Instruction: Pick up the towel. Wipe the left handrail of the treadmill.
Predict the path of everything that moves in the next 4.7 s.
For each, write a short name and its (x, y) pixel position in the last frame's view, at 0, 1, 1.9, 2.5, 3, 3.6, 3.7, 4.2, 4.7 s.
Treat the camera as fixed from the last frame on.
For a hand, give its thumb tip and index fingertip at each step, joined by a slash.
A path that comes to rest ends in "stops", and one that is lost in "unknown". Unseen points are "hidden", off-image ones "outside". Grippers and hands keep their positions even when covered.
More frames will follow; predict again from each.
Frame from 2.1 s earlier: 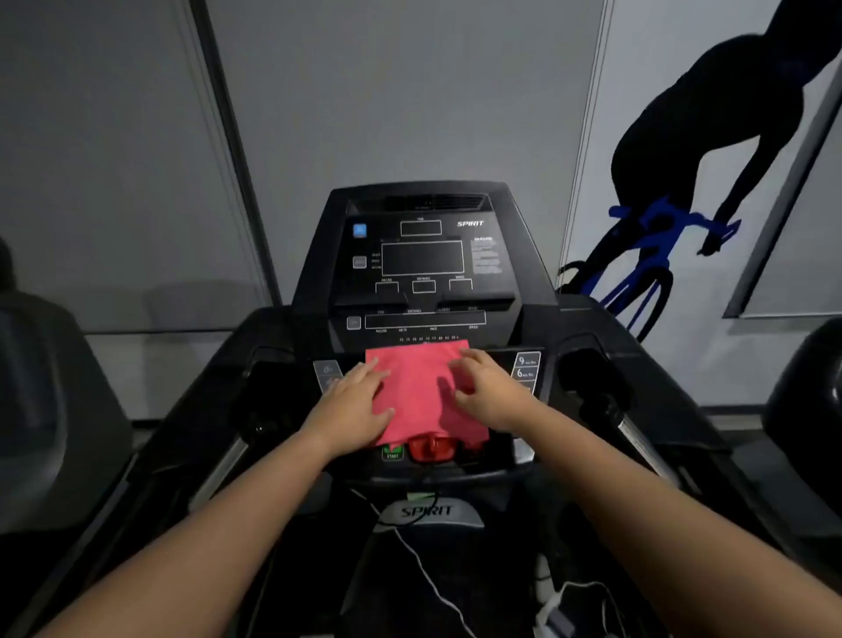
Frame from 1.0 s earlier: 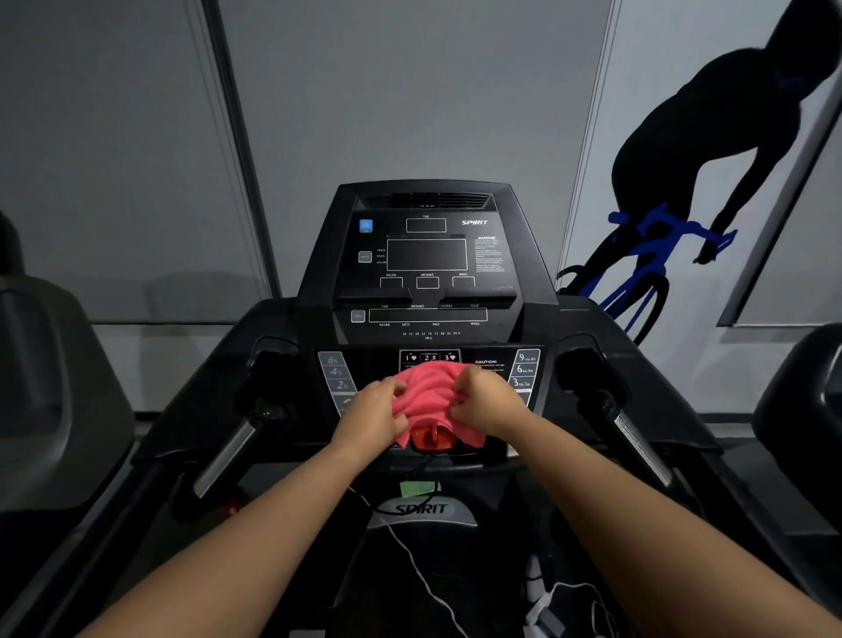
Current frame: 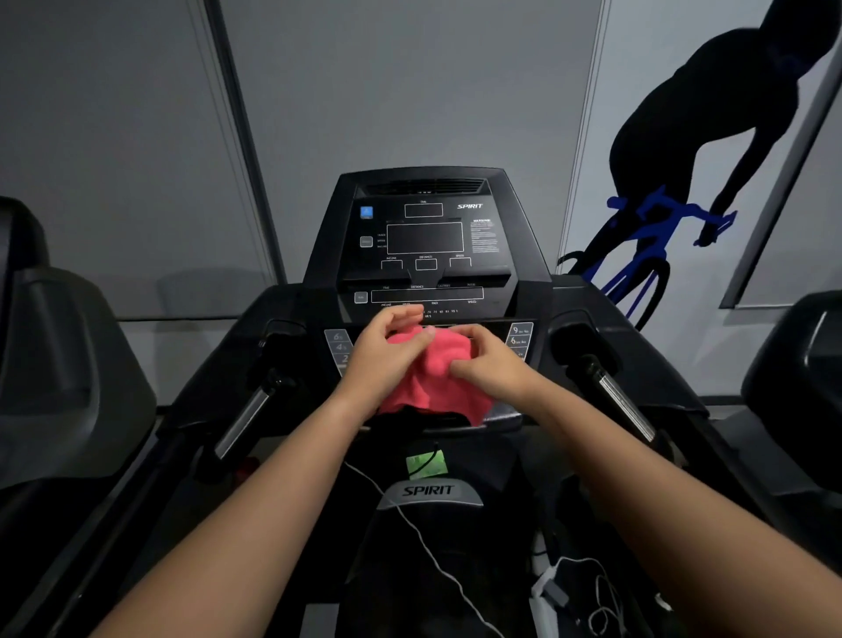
pink towel: (433, 378) (477, 416) (425, 570) (264, 602) outside outside outside outside outside
left hand: (433, 333)/(425, 306) (496, 357)/(505, 356) (389, 583)/(389, 603) (213, 605)/(207, 627) outside outside outside outside outside
right hand: (449, 367)/(443, 334) (448, 406)/(454, 378) (409, 564)/(405, 564) (244, 587)/(239, 584) outside outside outside outside outside

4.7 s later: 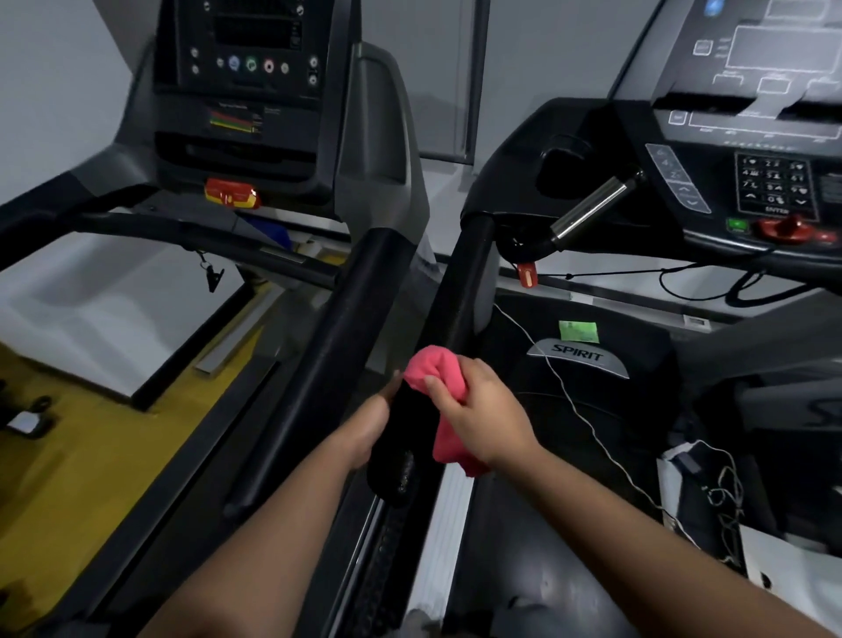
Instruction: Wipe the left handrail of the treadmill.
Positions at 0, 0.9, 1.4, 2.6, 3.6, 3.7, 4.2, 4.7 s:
pink towel: (445, 401) (409, 423) (419, 426) (408, 421) (390, 473) (394, 459) (387, 485) (384, 481)
left hand: (404, 373)/(431, 400) (385, 424)/(407, 439) (398, 415)/(416, 431) (402, 424)/(410, 441) (384, 415)/(404, 437) (393, 423)/(406, 440) (388, 413)/(405, 437) (391, 415)/(408, 438)
right hand: (426, 373)/(434, 359) (400, 410)/(401, 399) (408, 408)/(408, 393) (399, 417)/(399, 403) (387, 485)/(382, 457) (393, 460)/(392, 440) (383, 500)/(375, 459) (375, 489)/(373, 454)

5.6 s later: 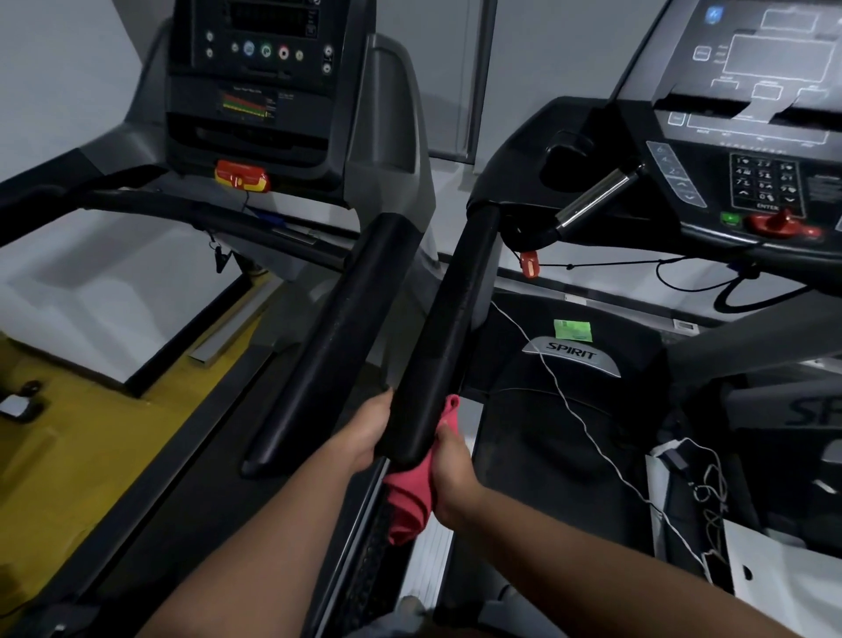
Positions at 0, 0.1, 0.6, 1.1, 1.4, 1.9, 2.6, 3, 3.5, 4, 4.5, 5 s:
pink towel: (417, 484) (415, 484) (418, 477) (427, 481) (417, 410) (447, 414) (426, 393) (436, 383) (423, 391) (412, 398) (411, 410) (432, 461)
left hand: (401, 385)/(426, 403) (402, 387)/(427, 407) (397, 390)/(420, 405) (393, 396)/(418, 409) (391, 405)/(404, 407) (323, 346)/(287, 339) (323, 346)/(284, 348) (325, 346)/(286, 350) (336, 339)/(308, 358) (335, 337)/(307, 357) (330, 338)/(301, 360) (332, 339)/(300, 357)
right hand: (432, 417)/(415, 421) (428, 416)/(397, 428) (428, 406)/(394, 414) (438, 408)/(407, 418) (402, 412)/(402, 377) (390, 455)/(398, 435) (372, 426)/(358, 395) (375, 410)/(375, 395) unknown

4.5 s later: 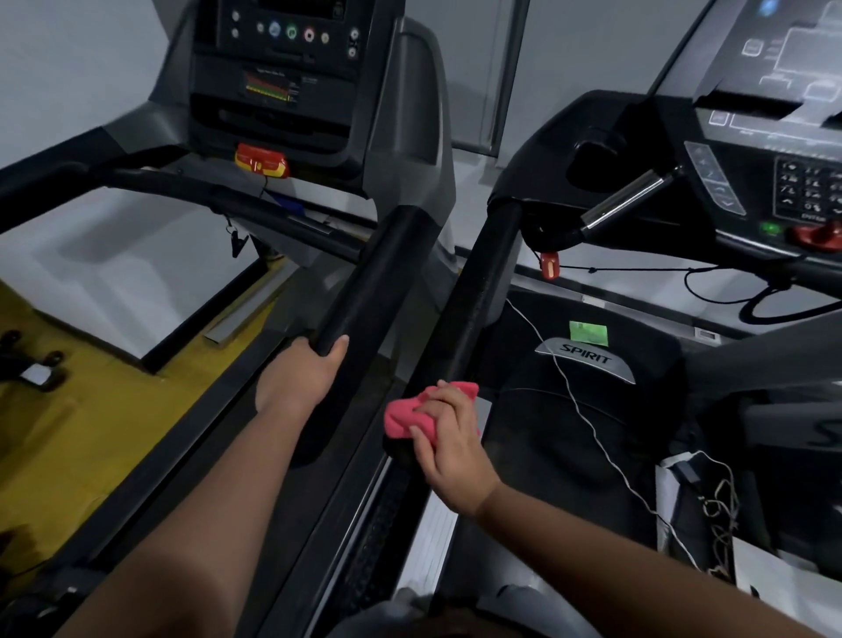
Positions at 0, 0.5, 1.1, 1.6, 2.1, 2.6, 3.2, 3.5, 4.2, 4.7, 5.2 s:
pink towel: (420, 413) (438, 465) (445, 462) (438, 378) (451, 396) (420, 389) (433, 410) (423, 395) (437, 412) (438, 429) (436, 429)
right hand: (409, 422)/(414, 406) (442, 394)/(416, 400) (446, 387)/(423, 394) (441, 373)/(435, 360) (424, 389)/(425, 382) (426, 387)/(420, 389) (394, 399)/(399, 392) (406, 424)/(389, 411) (394, 405)/(372, 395) (388, 413)/(383, 401) (392, 389)/(375, 398)

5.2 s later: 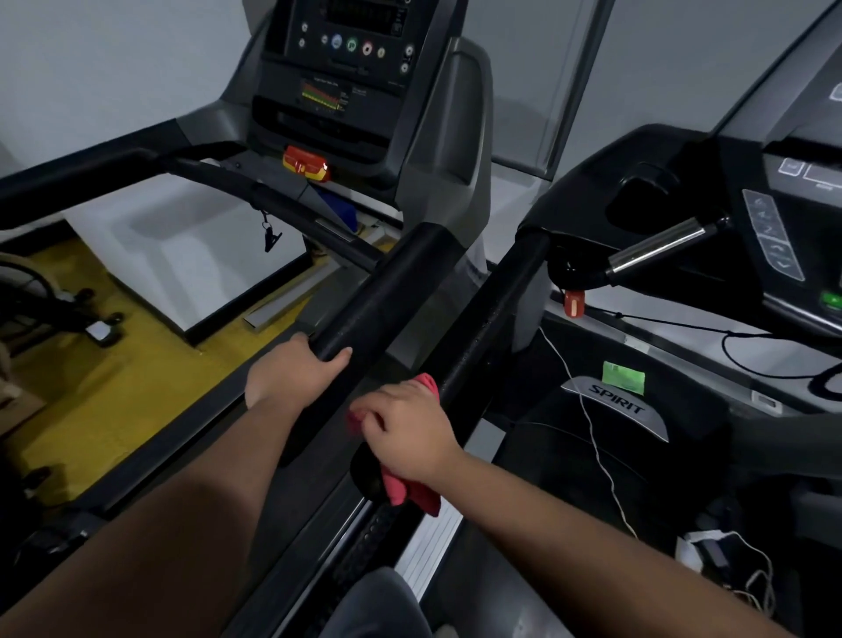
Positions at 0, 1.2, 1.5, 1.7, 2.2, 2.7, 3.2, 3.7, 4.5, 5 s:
pink towel: (405, 460) (415, 479) (421, 471) (416, 464) (447, 468) (431, 407) (426, 384) (423, 389) (433, 416) (445, 482)
right hand: (366, 410)/(352, 415) (426, 404)/(402, 412) (434, 397)/(405, 405) (423, 394)/(397, 400) (455, 400)/(437, 415) (402, 448)/(418, 424) (404, 416)/(395, 409) (421, 391)/(408, 384) (379, 410)/(381, 401) (441, 424)/(438, 415)

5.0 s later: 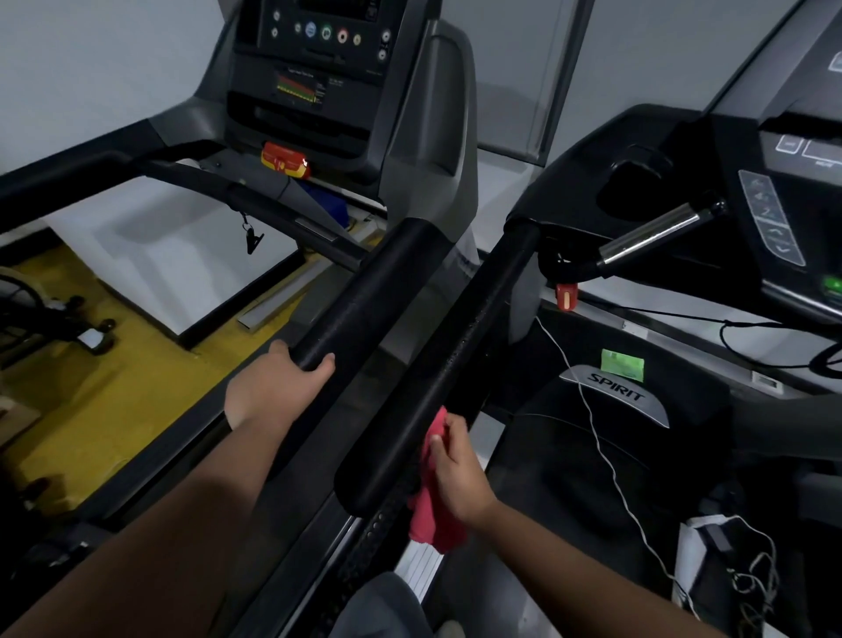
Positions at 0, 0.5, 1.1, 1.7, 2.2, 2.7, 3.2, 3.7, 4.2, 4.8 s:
pink towel: (434, 489) (418, 477) (419, 471) (454, 438) (426, 411) (390, 446) (383, 447) (376, 417) (406, 446) (396, 418)
right hand: (428, 430)/(425, 420) (430, 411)/(415, 412) (435, 413)/(414, 405) (368, 429)/(369, 408) (355, 420)/(349, 387) (359, 408)/(364, 404) (353, 407)/(358, 406) (366, 399)/(366, 390) (364, 392)/(370, 399) (388, 411)/(367, 395)

